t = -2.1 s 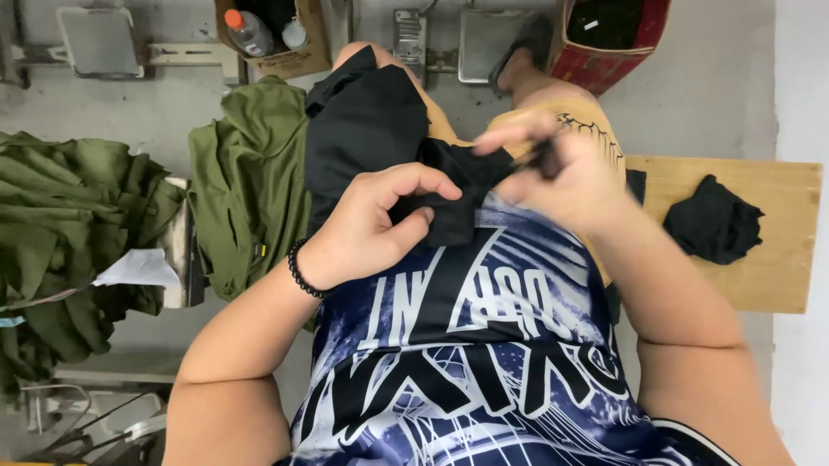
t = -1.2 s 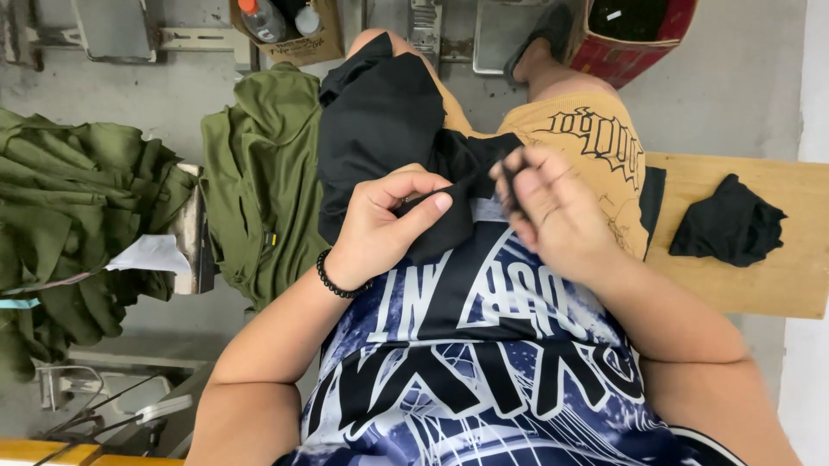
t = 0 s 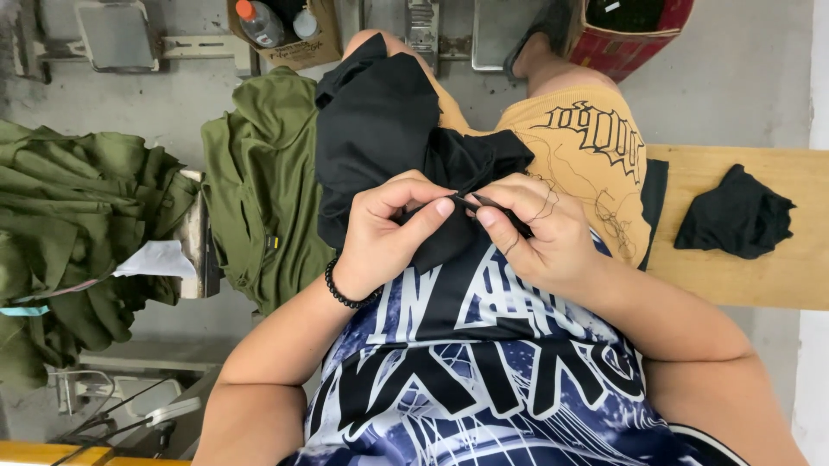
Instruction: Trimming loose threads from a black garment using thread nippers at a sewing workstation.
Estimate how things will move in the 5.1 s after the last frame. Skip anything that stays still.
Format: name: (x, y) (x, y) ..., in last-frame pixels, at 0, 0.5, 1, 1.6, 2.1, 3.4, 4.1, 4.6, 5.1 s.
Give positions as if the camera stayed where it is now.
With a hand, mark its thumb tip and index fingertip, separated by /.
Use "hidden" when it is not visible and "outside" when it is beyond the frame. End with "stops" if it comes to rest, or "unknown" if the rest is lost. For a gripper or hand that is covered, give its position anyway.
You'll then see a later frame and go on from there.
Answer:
black thread nippers: (492, 210) (493, 196) (549, 156) (495, 194) (499, 191) (521, 130) (589, 77) (595, 58) (607, 45)
left hand: (449, 202)/(458, 195) (464, 198)/(468, 191) (467, 197)/(461, 189) (469, 204)/(467, 193) (467, 200)/(465, 184) (455, 168)/(472, 168) (435, 209)/(413, 216) (416, 215)/(396, 227) (397, 213)/(383, 229)
right hand: (480, 205)/(469, 199) (487, 181)/(490, 205) (518, 176)/(518, 158) (502, 179)/(491, 181) (481, 184)/(478, 164) (480, 136)/(482, 138) (552, 109)/(549, 105) (561, 97)/(557, 93) (573, 85)/(568, 81)

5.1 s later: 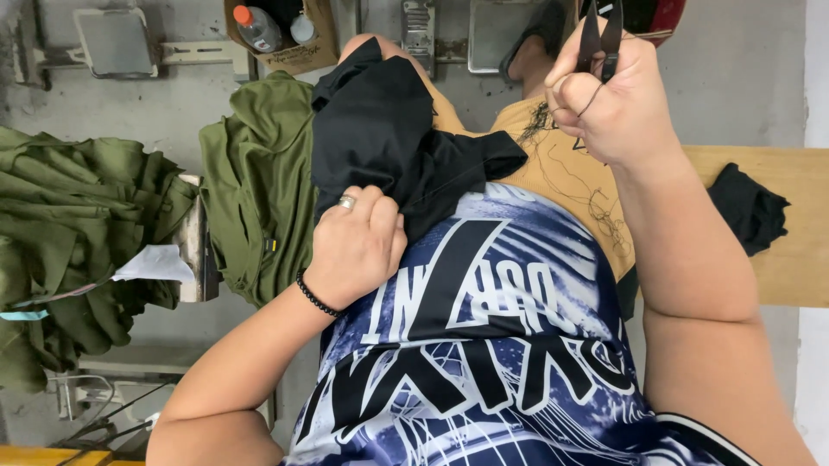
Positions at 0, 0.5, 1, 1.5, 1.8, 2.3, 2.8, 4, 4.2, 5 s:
black thread nippers: (600, 44) (670, 5) (500, 170) (501, 171) (526, 147) (487, 209) (486, 208) (524, 194) (517, 176) (509, 183)
left hand: (394, 213)/(381, 229) (417, 208)/(393, 201) (407, 205)/(403, 200) (446, 198)/(449, 182) (434, 195)/(439, 186) (433, 192)/(443, 183) (439, 198)/(447, 189) (459, 191)/(460, 188) (457, 199)/(451, 190) (438, 208)/(448, 206)
right hand: (567, 84)/(562, 80) (659, 34)/(625, 25) (456, 184)/(459, 187) (456, 177)/(460, 187) (536, 130)/(505, 121) (472, 208)/(458, 192) (473, 207)/(459, 191) (505, 149)/(509, 193) (493, 194)/(488, 185) (475, 176)/(474, 184)

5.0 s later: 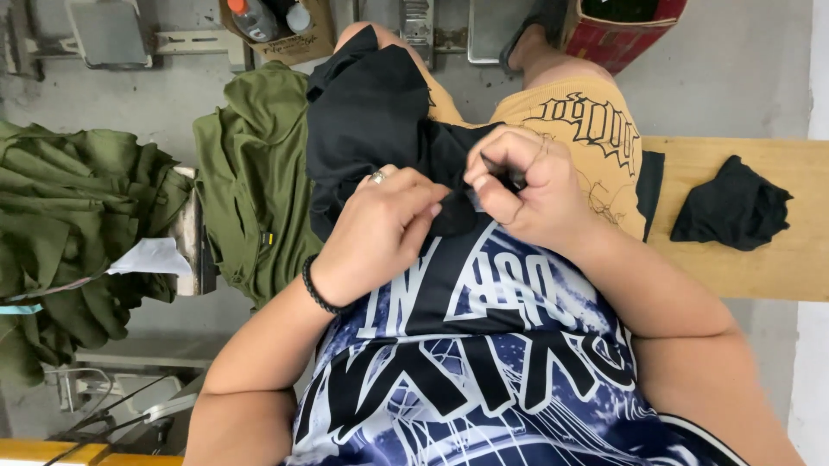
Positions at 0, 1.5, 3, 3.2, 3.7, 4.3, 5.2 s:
black garment: (383, 132) (371, 129) (370, 148) (365, 142) (364, 140) (368, 136) (358, 129)
black thread nippers: (506, 179) (452, 159) (699, 7) (498, 192) (507, 172) (515, 161) (484, 176)
left hand: (435, 204)/(445, 202) (429, 187)/(433, 184) (446, 232)/(431, 223) (444, 228)/(435, 211) (423, 199)/(429, 191) (433, 197)/(421, 185) (415, 183)/(416, 186)
right hand: (473, 172)/(471, 179) (441, 141)/(471, 165) outside (445, 212)/(496, 210) (455, 197)/(497, 200) (450, 192)/(499, 192) (439, 191)/(481, 181)

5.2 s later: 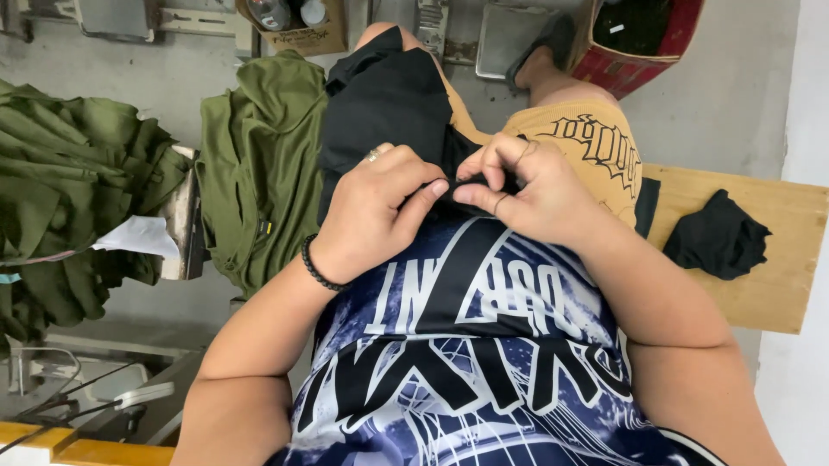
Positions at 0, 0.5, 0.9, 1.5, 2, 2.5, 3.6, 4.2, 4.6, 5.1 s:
black garment: (391, 122) (398, 121) (401, 122) (402, 124) (408, 121) (407, 126) (405, 126) (408, 125) (405, 123) (401, 126)
black thread nippers: (509, 181) (490, 190) (494, 197) (489, 199) (521, 176) (515, 182) (500, 201) (491, 199) (494, 189) (535, 152)
left hand: (443, 181)/(442, 184) (446, 171)/(441, 183) (443, 169)/(453, 179) (443, 175)/(452, 179) (447, 176)/(458, 181) (460, 191)/(460, 184) (457, 178)/(461, 177) (465, 190)/(464, 181) (449, 178)/(454, 178) (447, 171)/(459, 175)
right hand: (463, 192)/(507, 185) (486, 194)/(469, 187) (477, 193)/(468, 171) (498, 180)/(473, 186) (479, 184)/(472, 175) (484, 174)/(478, 176) (487, 195)/(474, 169) (485, 186)/(478, 184) (467, 195)/(471, 175) (522, 161)/(523, 107)

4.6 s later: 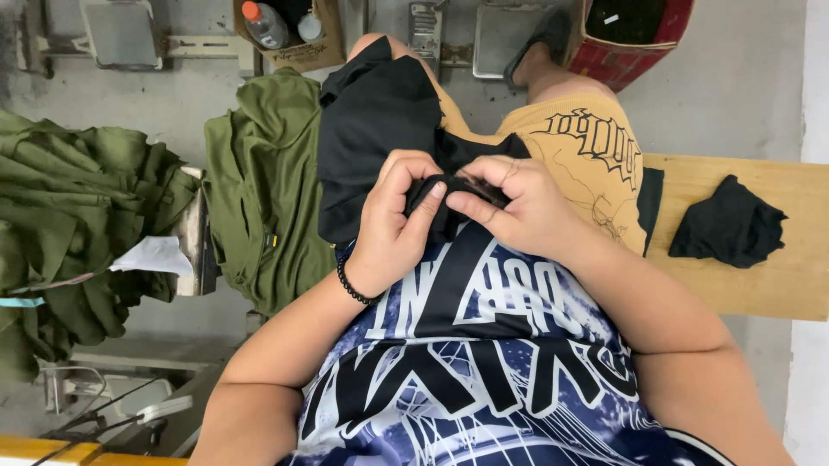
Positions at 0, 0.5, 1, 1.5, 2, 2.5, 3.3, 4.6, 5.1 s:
black thread nippers: (482, 189) (517, 150) (485, 202) (489, 202) (482, 193) (479, 191) (497, 169) (495, 211) (500, 209)
left hand: (435, 181)/(440, 181) (434, 174)/(446, 177) (437, 180)/(448, 178) (442, 187)/(445, 182) (447, 188)/(448, 185) (450, 188)/(454, 186) (461, 189)/(453, 170) (437, 181)/(449, 177) (456, 194)/(459, 188)
right hand: (456, 197)/(459, 177) (505, 161)/(503, 107) (478, 199)/(462, 175) (477, 195)/(462, 180) (479, 194)/(466, 193) (480, 187)/(467, 190) (475, 167)/(468, 175) (512, 203)/(494, 184) (493, 206)/(474, 186)

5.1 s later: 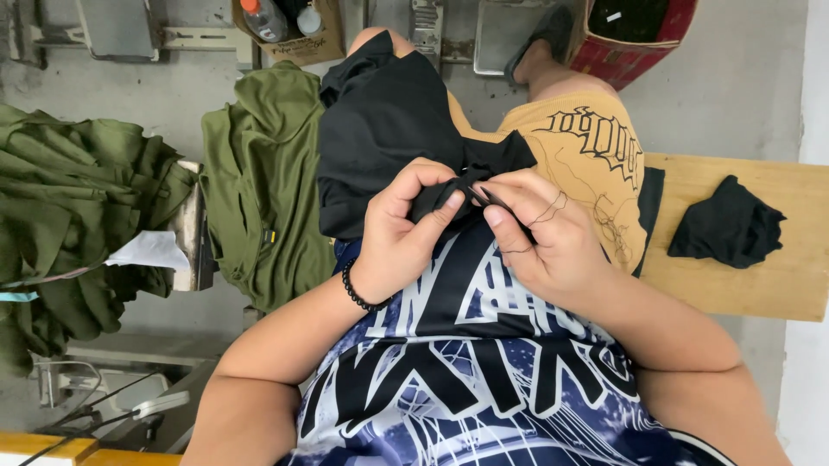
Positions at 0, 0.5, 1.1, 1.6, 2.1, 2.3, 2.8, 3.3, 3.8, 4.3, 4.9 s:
black thread nippers: (501, 208) (493, 201) (499, 199) (486, 201) (484, 194) (486, 193) (498, 188) (507, 181) (506, 174) (501, 205) (492, 199)
right hand: (495, 205)/(476, 186) (501, 202)/(473, 192) (488, 198)/(474, 193) (498, 194)/(471, 188) (485, 195)/(472, 187) (483, 190)/(475, 193) (471, 183)/(468, 185) (484, 181)/(477, 192) (480, 169)/(471, 175) (490, 207)/(473, 182) (500, 201)/(475, 192)

